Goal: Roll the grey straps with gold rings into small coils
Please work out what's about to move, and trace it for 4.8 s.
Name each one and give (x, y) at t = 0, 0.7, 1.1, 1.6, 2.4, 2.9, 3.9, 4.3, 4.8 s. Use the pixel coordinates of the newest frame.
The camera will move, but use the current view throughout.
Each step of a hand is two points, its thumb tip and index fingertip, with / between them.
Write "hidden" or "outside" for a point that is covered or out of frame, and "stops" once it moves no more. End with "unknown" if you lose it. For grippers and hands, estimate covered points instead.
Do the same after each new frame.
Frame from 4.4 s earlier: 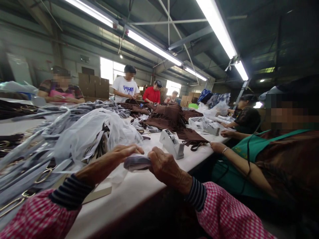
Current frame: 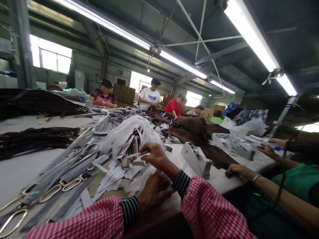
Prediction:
coiled grey strap with gold ring: hidden (165, 168) (168, 171) (174, 180) hidden hidden (169, 173) (168, 175) (172, 185)
white and tan paper strip: (137, 155) (177, 175) (179, 184) hidden hidden hidden (165, 173) (170, 175) (173, 189)
right hand: (144, 157)/(141, 153) (190, 188)/(183, 191) (189, 191)/(181, 192) (178, 193)/(172, 195) (171, 194)/(170, 188) (171, 191)/(172, 193) (175, 185)/(166, 169) (187, 176)/(182, 162) (207, 158)/(209, 161)

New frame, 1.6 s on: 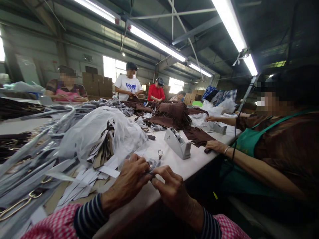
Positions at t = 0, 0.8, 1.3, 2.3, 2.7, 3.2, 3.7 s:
coiled grey strap with gold ring: (152, 169) hidden hidden (147, 163) (146, 165) (152, 174) (149, 168)
white and tan paper strip: hidden hidden hidden (143, 164) (148, 165) (153, 177) (150, 170)
left hand: (153, 174)/(148, 178) (149, 175)/(147, 177) (154, 182)/(153, 180) (144, 167)/(142, 170) (149, 165)/(146, 170) (153, 183)/(155, 181) (150, 172)/(149, 175)
right hand: (156, 181)/(150, 184) (152, 182)/(150, 177) (151, 180)/(152, 181) (155, 173)/(144, 160) (166, 162)/(160, 149) (187, 140)/(188, 142) (190, 144)/(192, 146)

